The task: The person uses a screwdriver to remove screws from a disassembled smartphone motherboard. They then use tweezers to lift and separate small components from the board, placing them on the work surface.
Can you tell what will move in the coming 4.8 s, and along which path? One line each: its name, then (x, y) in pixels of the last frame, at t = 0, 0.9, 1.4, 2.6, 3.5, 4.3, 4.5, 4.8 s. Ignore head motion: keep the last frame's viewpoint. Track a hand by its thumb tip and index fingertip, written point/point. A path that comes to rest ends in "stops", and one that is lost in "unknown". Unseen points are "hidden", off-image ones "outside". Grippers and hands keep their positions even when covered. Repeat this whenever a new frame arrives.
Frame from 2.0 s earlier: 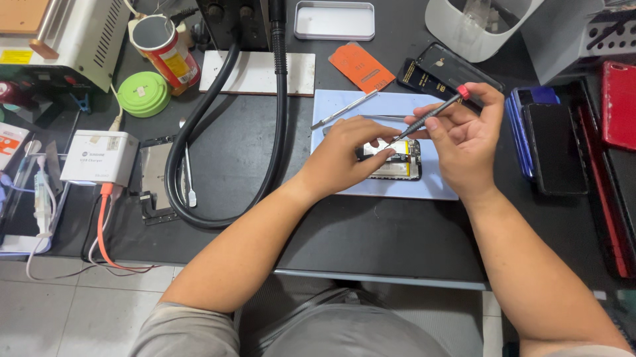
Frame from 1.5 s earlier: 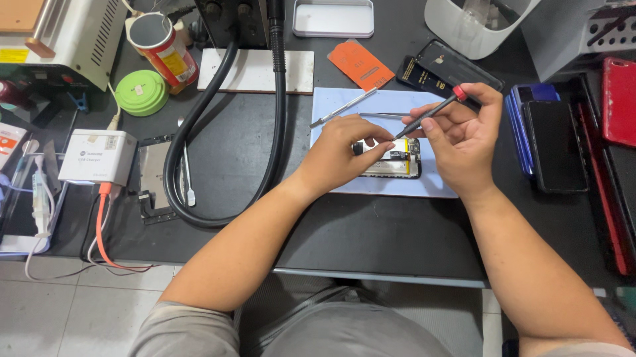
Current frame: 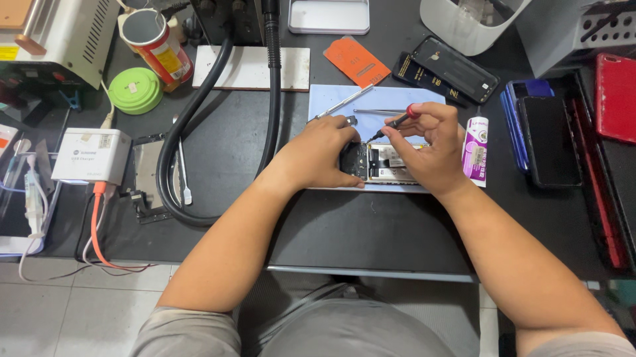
precision screwdriver with red cap: (395, 123) (367, 114) (379, 110) (373, 116) (379, 115) stops
left hand: (358, 188)/(356, 142) (359, 185)/(352, 142) (358, 182)/(351, 137) (359, 150)/(353, 132) (362, 141)/(358, 135) (355, 134)/(361, 122) (350, 132)/(357, 124) (348, 129)/(355, 120)
right hand: (386, 129)/(417, 108) (367, 128)/(369, 100) (377, 126)/(392, 97) (370, 122)/(380, 101) (379, 121)/(388, 97) (381, 125)/(397, 98) (381, 129)/(394, 102) (376, 129)/(395, 105)

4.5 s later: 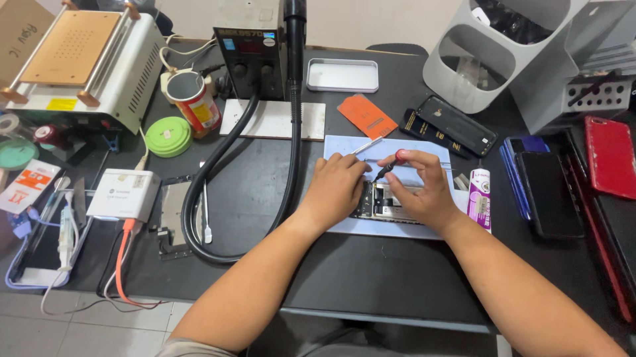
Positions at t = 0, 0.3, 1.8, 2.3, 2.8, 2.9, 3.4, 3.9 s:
precision screwdriver with red cap: (388, 169) (389, 168) (386, 164) (389, 162) (392, 162) (398, 160) stops
left hand: (360, 180)/(366, 173) (359, 176)/(365, 169) (366, 190)/(364, 183) (369, 186)/(369, 183) (369, 185)/(364, 181) (368, 183)/(363, 178) (374, 179)/(369, 175) (375, 177)/(371, 174)
right hand: (388, 178)/(400, 156) (384, 178)/(401, 159) (385, 173)/(398, 147) (387, 171)/(401, 147) (390, 170)/(409, 144) (397, 166)/(421, 142) stops

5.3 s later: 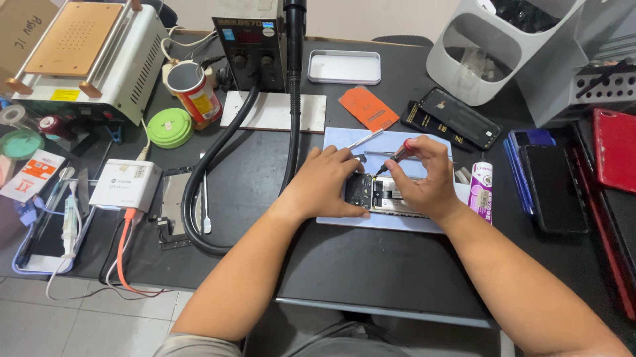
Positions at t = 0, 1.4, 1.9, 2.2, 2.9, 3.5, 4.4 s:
precision screwdriver with red cap: (394, 159) (381, 170) (380, 169) (381, 169) (383, 169) (383, 171) (386, 161)
left hand: (364, 219)/(360, 171) (366, 216)/(360, 171) (366, 217)/(360, 171) (367, 217)/(361, 173) (369, 219)/(363, 173) (368, 195)/(366, 182) (368, 191)/(364, 187)
right hand: (388, 164)/(412, 143) (380, 176)/(387, 160) (377, 174)/(384, 157) (382, 171)/(386, 155) (384, 175)/(391, 160) (382, 176)/(391, 157) (380, 171)/(394, 144)

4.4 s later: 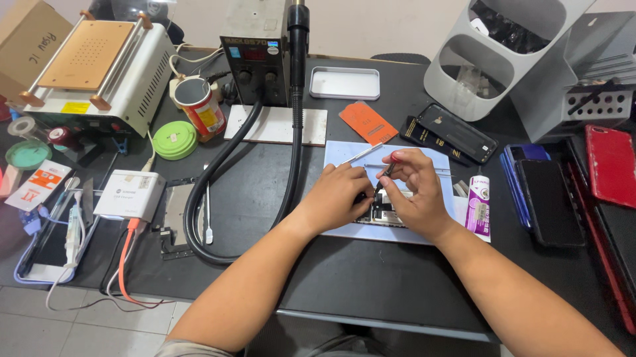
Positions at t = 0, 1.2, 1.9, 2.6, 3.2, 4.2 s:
left hand: (369, 202)/(366, 198) (375, 192)/(368, 187) (374, 197)/(371, 187) (363, 232)/(362, 190) (366, 225)/(368, 189) (367, 231)/(370, 186)
right hand: (382, 182)/(395, 156) (390, 175)/(412, 150) (393, 175)/(416, 151) (394, 173)/(416, 150) (386, 177)/(408, 155) (379, 188)/(386, 165)

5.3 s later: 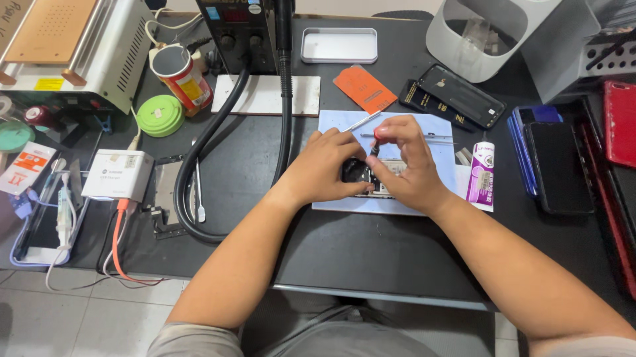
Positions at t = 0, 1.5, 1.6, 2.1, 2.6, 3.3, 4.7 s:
precision screwdriver with red cap: (376, 148) (382, 139) (381, 137) (404, 154) (400, 157) (393, 159) (397, 156)
left hand: (367, 192)/(360, 162) (366, 190)/(360, 168) (365, 188)/(361, 170) (366, 187)/(356, 160) (364, 188)/(357, 166) (363, 191)/(358, 166) (355, 172)/(356, 168)
right hand: (371, 161)/(381, 134) (377, 156)/(393, 115) (377, 154)/(394, 116) (399, 166)/(407, 156) (398, 170)/(388, 162) (392, 170)/(381, 162) (391, 159)/(389, 146)

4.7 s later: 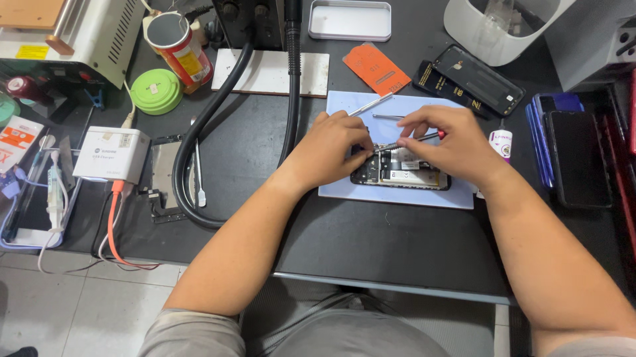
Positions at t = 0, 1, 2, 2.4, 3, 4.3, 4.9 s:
precision screwdriver with red cap: (411, 141) (397, 153) (389, 160) (387, 162) (391, 157) (391, 155) (391, 151)
left hand: (366, 157)/(367, 153) (356, 146)/(365, 143) (363, 187)/(376, 151) stops
right hand: (404, 144)/(404, 130) (395, 147)/(399, 130) (390, 157)/(396, 142) (382, 165)/(384, 153) (384, 160)/(398, 131) (390, 154)/(393, 142) (389, 152)/(398, 137)

